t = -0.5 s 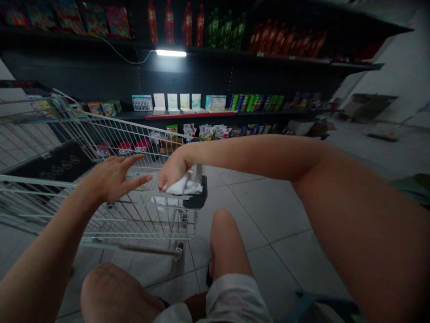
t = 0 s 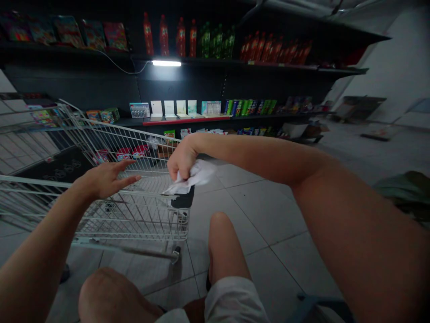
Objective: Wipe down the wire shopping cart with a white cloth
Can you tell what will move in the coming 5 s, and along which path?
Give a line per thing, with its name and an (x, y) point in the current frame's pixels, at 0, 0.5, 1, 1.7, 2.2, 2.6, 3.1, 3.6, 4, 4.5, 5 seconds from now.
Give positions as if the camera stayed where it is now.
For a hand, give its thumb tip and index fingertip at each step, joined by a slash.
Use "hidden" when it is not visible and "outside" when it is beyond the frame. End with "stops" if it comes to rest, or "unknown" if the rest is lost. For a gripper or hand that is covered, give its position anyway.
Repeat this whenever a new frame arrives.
wire shopping cart: (97, 193) (99, 189) (105, 183) (108, 185) (105, 188) (95, 191) (100, 186) (110, 180) (113, 179) (95, 193) (93, 193)
white cloth: (189, 178) (183, 205) (177, 230) (179, 237) (156, 227) (168, 238) (171, 170) (177, 161) (166, 171) (166, 184) hidden
left hand: (139, 177)/(134, 162) (139, 175)/(134, 166) (184, 185)/(167, 194) (177, 179)/(166, 190) (179, 168)/(165, 187) (176, 185)/(160, 196) (177, 198)/(160, 199) (167, 203)/(152, 206) (135, 218)/(124, 218) (148, 206)/(135, 193) (147, 206)/(131, 210)

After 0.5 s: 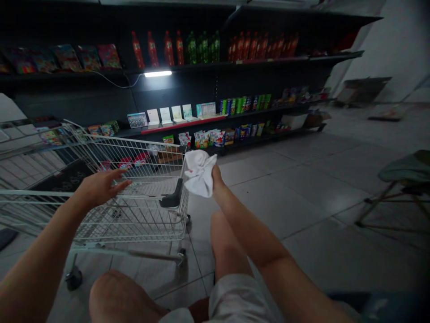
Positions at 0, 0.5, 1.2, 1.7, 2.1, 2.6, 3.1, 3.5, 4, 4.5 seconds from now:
wire shopping cart: (101, 197) (104, 191) (107, 193) (104, 195) (96, 198) (101, 195) (109, 189) (112, 187) (97, 201) (96, 201)
white cloth: (180, 206) (178, 231) (181, 238) (157, 229) (170, 239) (166, 174) (171, 165) (162, 176) (162, 187) hidden
left hand: (135, 181)/(131, 175) (175, 187)/(162, 196) (169, 182)/(160, 193) (169, 172)/(158, 190) (168, 188)/(155, 198) (171, 199)/(157, 202) (163, 204)/(149, 208) (133, 221)/(124, 222) (144, 209)/(133, 198) (145, 209)/(132, 215)

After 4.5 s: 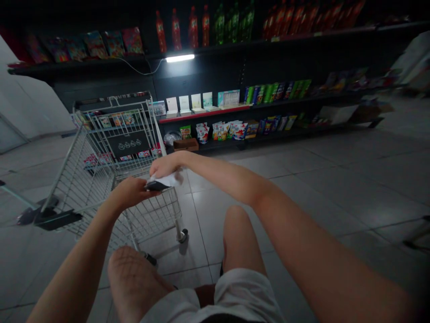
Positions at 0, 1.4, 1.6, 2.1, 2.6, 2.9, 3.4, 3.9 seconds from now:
wire shopping cart: (118, 179) (137, 174) (139, 169) (143, 162) (143, 162) (143, 160) stops
white cloth: hidden hidden (190, 175) (187, 187) (182, 195) (193, 181) (194, 178) hidden
left hand: (160, 192)/(148, 196) (169, 179)/(171, 178) (171, 177)/(171, 179) (184, 174)/(172, 180) (182, 175)/(171, 182) (182, 175)/(170, 183) (182, 181)/(170, 184) (181, 181)/(169, 184)

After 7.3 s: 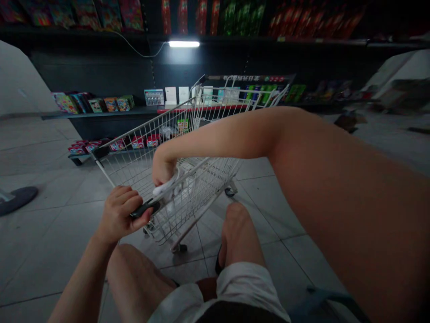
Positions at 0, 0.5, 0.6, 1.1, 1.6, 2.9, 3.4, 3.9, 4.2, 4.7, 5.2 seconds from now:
wire shopping cart: (188, 166) (191, 167) (193, 167) (191, 166) (195, 159) (192, 154) (192, 153) (189, 157) (189, 159) (191, 154) (193, 156)
white cloth: hidden hidden (171, 174) (212, 138) (198, 143) (193, 191) (191, 190) (169, 210) (155, 219) (207, 196) (196, 190)
left hand: (149, 208)/(138, 214) (142, 205)/(131, 212) (140, 205)/(129, 211) (136, 201)/(125, 204) (178, 173)/(168, 177) (170, 170)/(159, 174) (171, 169)/(160, 174) (171, 170)/(161, 174) (168, 170)/(159, 174) (169, 171)/(160, 175) (177, 169)/(168, 174)

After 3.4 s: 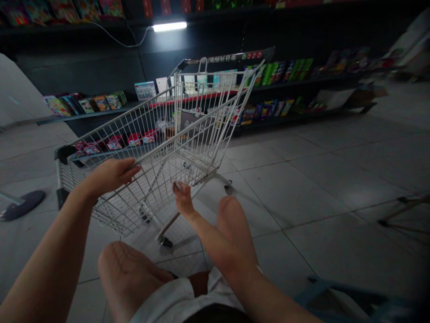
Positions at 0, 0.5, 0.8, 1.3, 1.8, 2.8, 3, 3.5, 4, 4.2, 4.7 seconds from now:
wire shopping cart: (163, 151) (161, 156) (161, 157) (163, 153) (165, 154) (155, 163) (152, 163) (149, 164) (143, 165) (138, 163) (139, 158)
white cloth: (178, 188) (156, 209) (142, 220) (190, 193) (176, 189) (139, 179) (145, 151) (168, 139) (189, 121) (171, 120) (201, 115)
left hand: (140, 171)/(129, 176) (140, 171)/(130, 176) (136, 172)/(128, 177) (138, 173)/(129, 178) (147, 170)/(140, 175) (129, 173)/(125, 179) (127, 177)/(119, 183) (121, 180)/(111, 187) (112, 165)/(109, 165) (147, 142)/(143, 138) (169, 132)/(158, 147)
right hand: (178, 195)/(173, 185) (152, 218)/(160, 201) (149, 228)/(143, 217) (202, 201)/(195, 194) unknown

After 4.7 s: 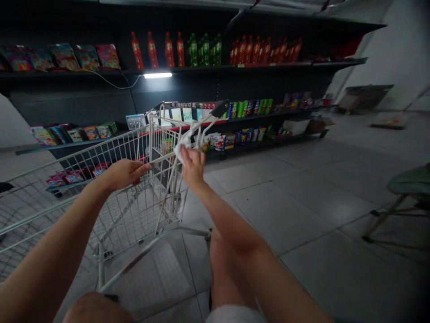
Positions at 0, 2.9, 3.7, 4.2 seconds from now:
wire shopping cart: (121, 193) (99, 218) (94, 216) (56, 227)
white cloth: (183, 149) hidden (179, 163) (182, 166)
left hand: (152, 166)/(142, 180) (117, 196)/(101, 208) (91, 195)/(82, 202) (106, 176)/(113, 188)

